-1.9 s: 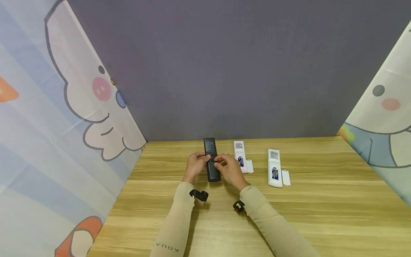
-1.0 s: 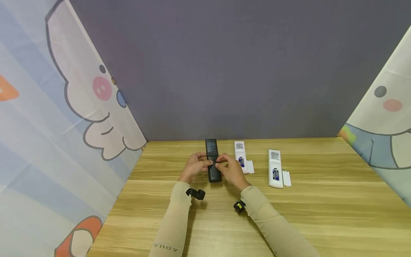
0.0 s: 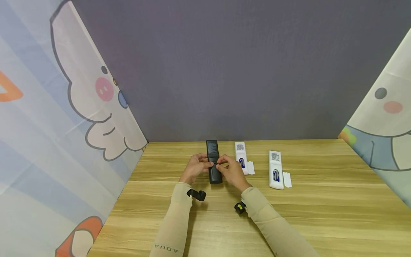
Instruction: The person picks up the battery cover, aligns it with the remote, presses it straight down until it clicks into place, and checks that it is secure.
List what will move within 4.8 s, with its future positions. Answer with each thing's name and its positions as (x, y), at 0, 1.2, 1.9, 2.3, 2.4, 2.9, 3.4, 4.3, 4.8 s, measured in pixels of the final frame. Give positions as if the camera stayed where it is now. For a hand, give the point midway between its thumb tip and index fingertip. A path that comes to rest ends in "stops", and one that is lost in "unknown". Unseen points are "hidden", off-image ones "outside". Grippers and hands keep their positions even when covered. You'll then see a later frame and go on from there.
right hand: (216, 167) (216, 168) (214, 170) (214, 174) stops

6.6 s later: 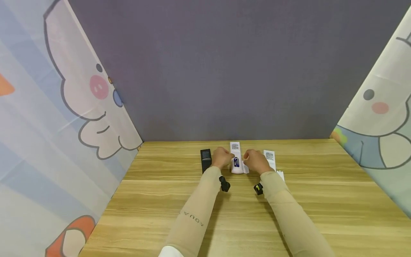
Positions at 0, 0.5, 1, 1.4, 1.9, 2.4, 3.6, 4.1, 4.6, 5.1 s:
white battery cover: (246, 168) (246, 168) (245, 168) (246, 168) (246, 166) (246, 164) (244, 158) (243, 156) (244, 156) (241, 158)
left hand: (233, 159) (236, 157) (236, 158) (238, 159) (235, 157) (235, 155) (235, 152) stops
right hand: (246, 162) (249, 166) (247, 167) (248, 168) (248, 167) (249, 162) (248, 154) (246, 153) stops

